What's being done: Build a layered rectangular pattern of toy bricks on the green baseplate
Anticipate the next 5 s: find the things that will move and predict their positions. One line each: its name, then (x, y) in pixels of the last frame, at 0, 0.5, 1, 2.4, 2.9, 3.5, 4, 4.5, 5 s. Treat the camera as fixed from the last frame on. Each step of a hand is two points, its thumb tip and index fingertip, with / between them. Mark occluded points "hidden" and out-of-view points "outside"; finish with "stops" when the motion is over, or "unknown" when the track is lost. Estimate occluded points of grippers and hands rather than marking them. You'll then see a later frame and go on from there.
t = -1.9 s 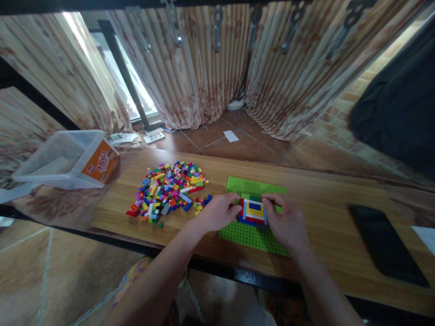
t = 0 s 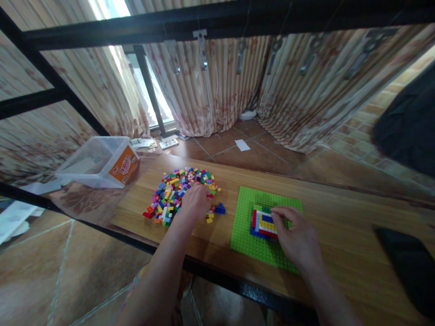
long red brick: (210, 196) (265, 209) (298, 221) (284, 227) stops
left hand: (207, 198)/(209, 199) (263, 217)/(270, 213) (253, 217)/(256, 211) (252, 219)/(258, 217) (250, 217)/(257, 218) (215, 208)/(218, 208) (207, 214)/(215, 212) (195, 211)/(208, 206) (205, 208)/(211, 207)
right hand: (275, 214)/(271, 213) (270, 214)/(266, 211) (297, 216)/(289, 215) (281, 220)/(281, 219) (285, 217)/(284, 220) (298, 209)/(294, 211) (289, 210)/(286, 212) (286, 212)/(283, 212) (282, 213)/(280, 214)

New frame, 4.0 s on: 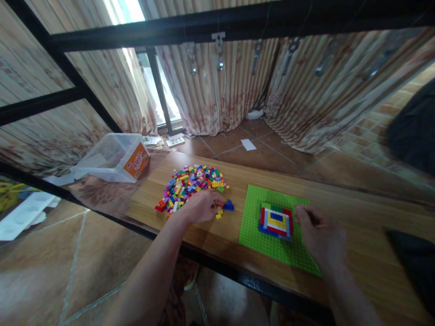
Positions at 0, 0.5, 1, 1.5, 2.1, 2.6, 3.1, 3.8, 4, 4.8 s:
small purple brick: hidden hidden hidden hidden hidden hidden hidden hidden (218, 198) (290, 215)
left hand: (216, 209)/(223, 208) (205, 206)/(217, 202) (214, 204)/(219, 203) (212, 198)/(218, 199) (200, 198)/(206, 198) (198, 198)/(206, 196) (192, 207)/(201, 204) (201, 203)/(203, 206) (217, 201)/(217, 203) (258, 218)/(258, 222)
right hand: (298, 208)/(294, 211) (295, 209)/(291, 210) (291, 210)/(288, 212) (286, 211)/(287, 213) (284, 213)/(282, 213) (273, 213)/(271, 212) (268, 212)/(266, 211) (268, 211)/(265, 211) (261, 211)/(257, 210) (293, 216)/(289, 213)

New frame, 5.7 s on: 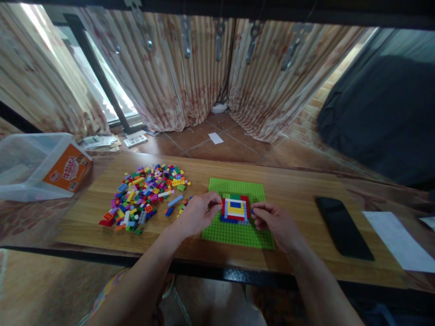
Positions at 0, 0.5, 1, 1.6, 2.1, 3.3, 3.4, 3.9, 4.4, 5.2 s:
small purple brick: (253, 213) (250, 221) (249, 221) (249, 222) (248, 222) (186, 219) (185, 218) (186, 213) (185, 214) hidden
left hand: (219, 206)/(220, 210) (221, 208)/(221, 211) (221, 210)/(222, 213) (222, 210)/(222, 212) (222, 210)/(222, 212) (146, 214)/(153, 212) (143, 221)/(153, 211) (152, 216)/(156, 213) (168, 206)/(169, 202) (199, 206)/(198, 208)
right hand: (250, 209)/(251, 208) (246, 217)/(249, 220) (245, 219)/(249, 218) (245, 218)/(251, 216) (244, 219)/(250, 216) (189, 221)/(189, 221) (187, 219)/(187, 220) (189, 216)/(187, 213) (188, 214)/(185, 214) (196, 209)/(198, 209)

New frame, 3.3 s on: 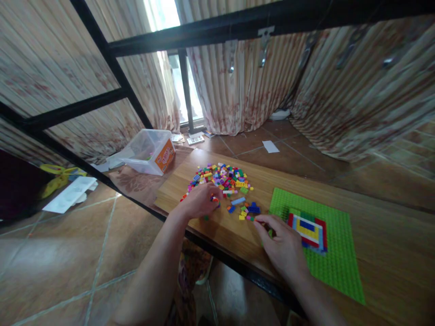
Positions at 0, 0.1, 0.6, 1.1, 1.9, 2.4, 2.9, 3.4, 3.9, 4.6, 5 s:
small blue brick: hidden hidden hidden hidden (271, 212) (308, 218) (287, 231) (289, 231) (287, 230) stops
left hand: (216, 203)/(221, 203) (212, 208)/(220, 202) (218, 206)/(221, 204) (236, 201)/(238, 198) (276, 211)/(271, 213) (270, 213)/(268, 215) (285, 229)/(284, 230) (286, 231)/(284, 231) (285, 230)/(285, 232) (282, 230)/(286, 227) (292, 231)/(288, 227)
right hand: (257, 222)/(253, 222) (253, 220)/(250, 221) (254, 218)/(251, 214) (257, 215)/(252, 215) (272, 213)/(269, 214) (311, 220)/(308, 219) (291, 231)/(289, 230) (296, 228)/(295, 229) (294, 226)/(293, 230) (297, 223)/(294, 223) (293, 227)/(289, 233)

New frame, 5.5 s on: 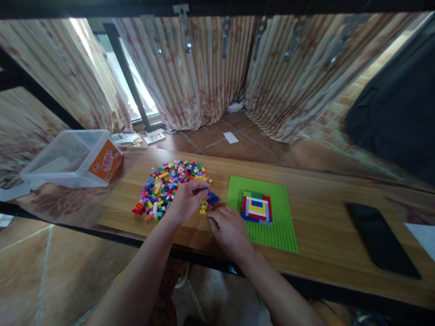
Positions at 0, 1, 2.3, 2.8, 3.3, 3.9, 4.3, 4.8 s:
left hand: (210, 193)/(212, 191) (146, 189)/(155, 184) (168, 191)/(172, 189) (152, 190)/(161, 184) (139, 215)/(147, 196) (163, 195)/(165, 187) (184, 195)/(187, 190) (195, 198)/(195, 199)

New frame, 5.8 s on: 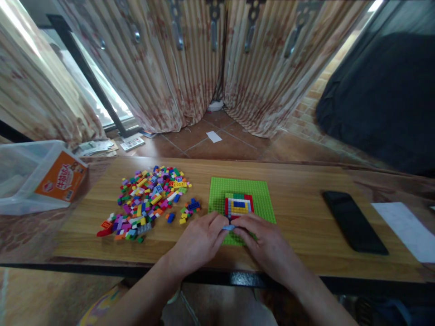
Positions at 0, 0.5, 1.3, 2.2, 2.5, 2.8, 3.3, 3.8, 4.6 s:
long light blue brick: (229, 227) (245, 223) (240, 221) stops
left hand: (228, 230)/(227, 231) (219, 215)/(223, 216) (231, 219)/(226, 212) (231, 217)/(226, 210) (226, 210)/(225, 210) (205, 196)/(207, 195) (163, 201)/(168, 200) (164, 213)/(172, 207) (166, 207)/(171, 208)
right hand: (235, 229)/(228, 231) (256, 224)/(252, 224) (248, 221)/(248, 223) (248, 219)/(250, 219) (250, 217)/(252, 217) (259, 206)/(258, 206) (234, 220)/(232, 208) (234, 219)/(233, 208) (240, 212)/(236, 205)

